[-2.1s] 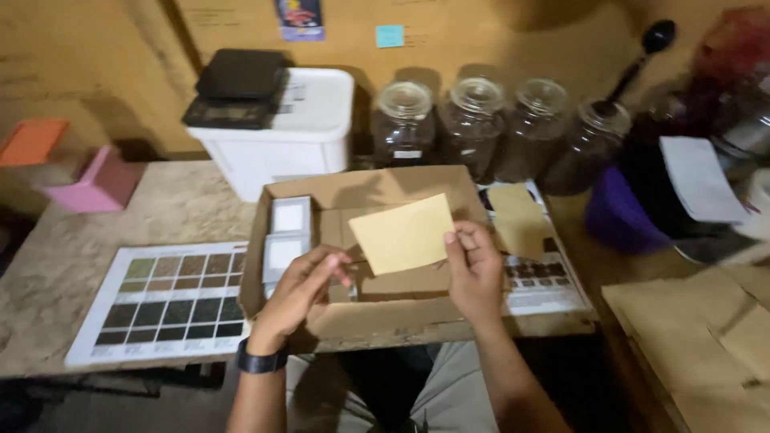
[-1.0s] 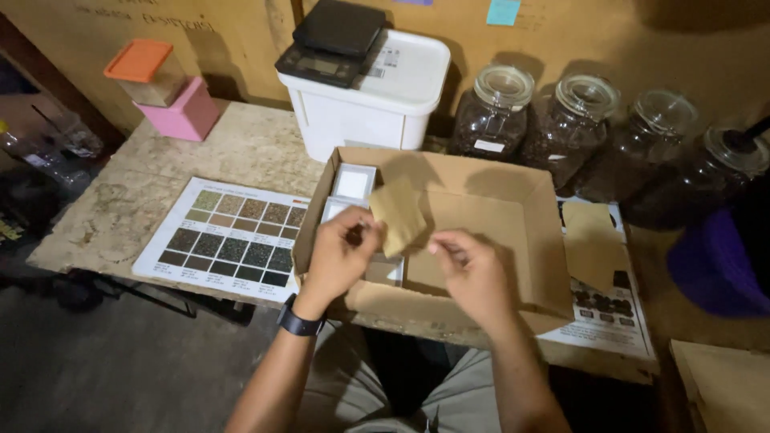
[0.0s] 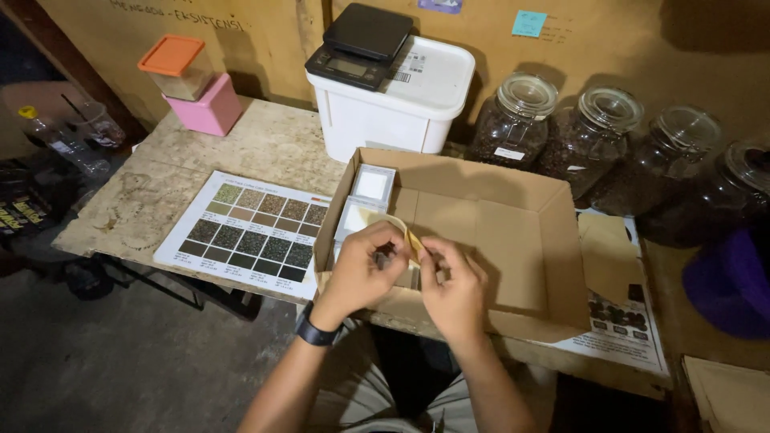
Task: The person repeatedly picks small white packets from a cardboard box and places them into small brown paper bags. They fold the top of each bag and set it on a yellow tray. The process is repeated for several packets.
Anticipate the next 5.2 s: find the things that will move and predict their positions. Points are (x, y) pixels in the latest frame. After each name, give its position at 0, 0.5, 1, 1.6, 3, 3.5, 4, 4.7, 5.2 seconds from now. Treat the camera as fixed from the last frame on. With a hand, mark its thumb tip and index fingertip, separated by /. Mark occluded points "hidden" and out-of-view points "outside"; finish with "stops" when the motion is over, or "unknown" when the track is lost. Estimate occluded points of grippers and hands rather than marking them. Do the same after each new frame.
small brown paper bag: (399, 232) (391, 217) (393, 233) (388, 234) (377, 232) (341, 219) (345, 221) (346, 216) (354, 219)
small white packet: (401, 272) (401, 272) (401, 272) (401, 272) (401, 272) (401, 272) (398, 272) (440, 251) (428, 263)
left hand: (408, 255)/(405, 257) (411, 250)/(411, 254) (381, 217)/(377, 199) (391, 232)/(375, 183) (373, 235)/(354, 182) (328, 204)/(313, 186) (336, 207)/(319, 184) (339, 202)/(309, 187) (351, 205)/(316, 185)
right hand: (426, 251)/(423, 241) (434, 265)/(425, 249) (429, 265)/(418, 267) (410, 285)/(405, 271) (394, 285)/(401, 273) (418, 271)/(408, 254) (404, 282)/(403, 266) (439, 227)/(433, 227) (430, 241)/(423, 240)

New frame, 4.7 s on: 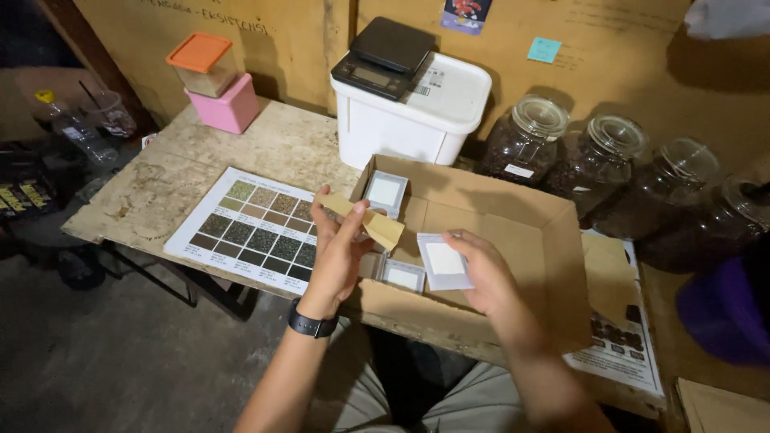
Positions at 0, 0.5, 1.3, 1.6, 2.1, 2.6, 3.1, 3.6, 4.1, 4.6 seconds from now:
small brown paper bag: (361, 219) (370, 223) (399, 228) (396, 229) (397, 231) (400, 231) (401, 231) (406, 232) (394, 218) (396, 217)
small white packet: (444, 261) (436, 272) (448, 279) (442, 284) (445, 285) (447, 278) (449, 276) (454, 272) (442, 242) (447, 242)
left hand: (357, 205)/(326, 190) (370, 208)/(334, 188) (402, 224)/(369, 190) (399, 227)/(365, 189) (404, 233)/(368, 188) (401, 232)/(366, 189) (401, 234)/(374, 189) (408, 239)/(373, 188) (388, 203)/(359, 195) (390, 202)/(364, 198)
right hand: (447, 237)/(440, 236) (439, 249)/(432, 248) (444, 254)/(438, 255) (438, 256)/(434, 253) (439, 259)/(438, 255) (447, 252)/(445, 249) (448, 252)/(449, 248) (452, 244)/(457, 244) (466, 253)/(442, 233) (445, 248)/(442, 239)

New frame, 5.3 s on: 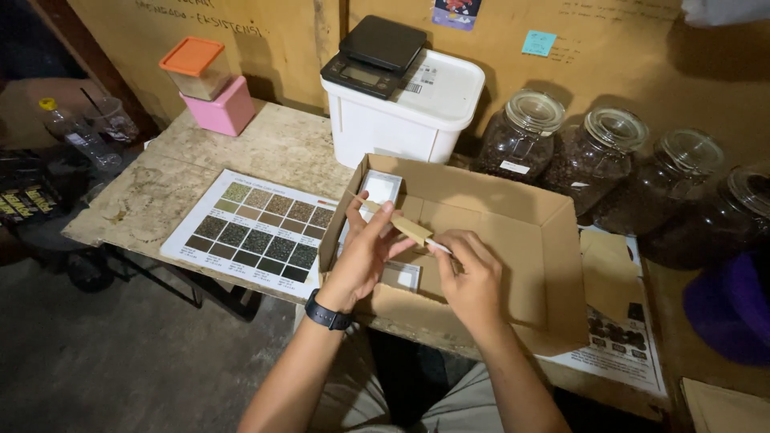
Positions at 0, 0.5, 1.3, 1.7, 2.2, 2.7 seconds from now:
small brown paper bag: (397, 221) (380, 229) (395, 230) (458, 220) (434, 239) (429, 248)
small white packet: (436, 245) (412, 254) hidden hidden hidden hidden
left hand: (388, 200)/(366, 191) (369, 203)/(365, 197) (387, 209)/(399, 198) (418, 233)/(423, 228) (440, 273)/(432, 231) (431, 239)/(429, 255)
right hand: (433, 243)/(432, 243) (422, 257)/(418, 247) (407, 267)/(422, 265) (469, 242)/(519, 228) (454, 244)/(474, 223) (446, 246)/(439, 248)

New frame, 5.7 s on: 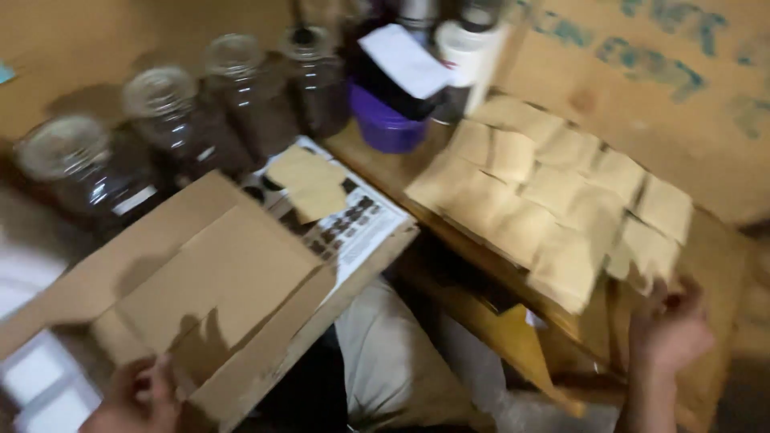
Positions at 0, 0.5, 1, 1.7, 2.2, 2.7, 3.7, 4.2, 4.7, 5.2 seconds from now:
small brown paper bag: (308, 183) (308, 183) (304, 184) (224, 280) (163, 336) (99, 364) (126, 370) (122, 359) (71, 363) outside
left hand: (163, 357)/(157, 363) (168, 365)/(166, 372) (167, 359)/(166, 367) (113, 385)/(148, 378) (91, 405)/(112, 420) (93, 389)/(107, 392) (106, 392)/(124, 391) (114, 398)/(116, 400) (79, 415)/(97, 413) outside
right hand: (651, 275)/(676, 281) (361, 233)/(359, 221) (336, 210)/(322, 204) (254, 255)/(252, 251) (189, 295)/(191, 291) (136, 399)/(128, 368) (140, 387)/(134, 375) (149, 369)/(139, 365) (127, 387)/(90, 413) outside

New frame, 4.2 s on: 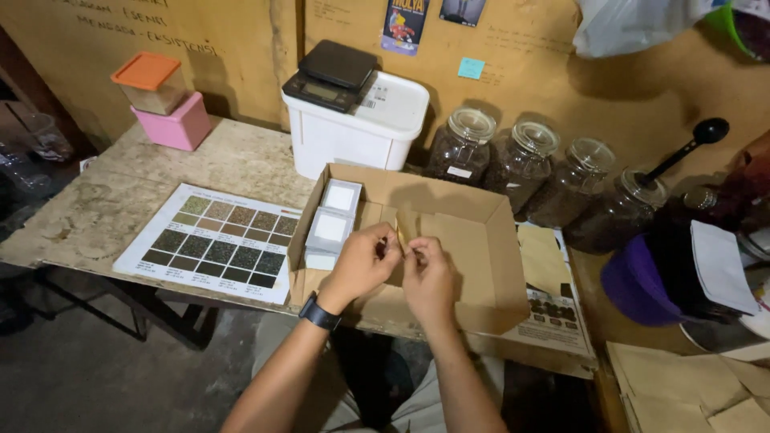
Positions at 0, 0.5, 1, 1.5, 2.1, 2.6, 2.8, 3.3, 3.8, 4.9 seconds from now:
small brown paper bag: (403, 233) (406, 210) (372, 223) (370, 224) (357, 227) (363, 236) (361, 239) (359, 238) (335, 226) (330, 223)
small white packet: hidden hidden (375, 267) hidden hidden hidden hidden hidden (369, 266) (392, 246)
left hand: (396, 245)/(393, 248) (393, 236)/(393, 244) (374, 217)/(366, 187) (370, 217)/(351, 189) (345, 217)/(340, 187) (360, 229)/(349, 196) (350, 228)/(348, 199) (358, 236)/(340, 191) (322, 210)/(296, 194) (320, 206)/(292, 194)
right hand: (411, 251)/(412, 245) (417, 248)/(399, 241) (404, 261)/(393, 257) (381, 270)/(380, 257) (360, 282)/(359, 254) (360, 292)/(371, 288) (359, 290)/(370, 286) (354, 291)/(361, 283) (388, 264)/(379, 255) (390, 233)/(388, 228)

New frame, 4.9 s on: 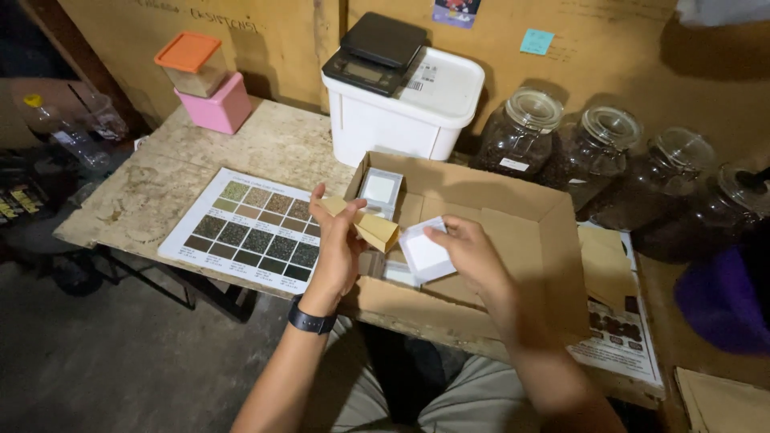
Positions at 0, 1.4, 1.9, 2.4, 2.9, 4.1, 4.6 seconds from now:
small brown paper bag: (360, 223) (366, 213) (373, 216) (375, 219) (375, 217) (370, 219) (382, 223)
small white packet: (427, 250) (409, 229) (417, 232) (415, 242) (412, 235) (399, 241) hidden
left hand: (349, 205)/(321, 188) (355, 199)/(323, 186) (366, 209)/(332, 187) (365, 206)/(338, 186) (358, 202)/(340, 186) (344, 201)/(347, 189) (367, 206)/(364, 189)
right hand: (425, 235)/(423, 228) (417, 236)/(408, 233) (421, 234)/(416, 235) (411, 248)/(418, 251) (422, 242)/(417, 236) (410, 249)/(405, 241) (406, 250)/(407, 246)

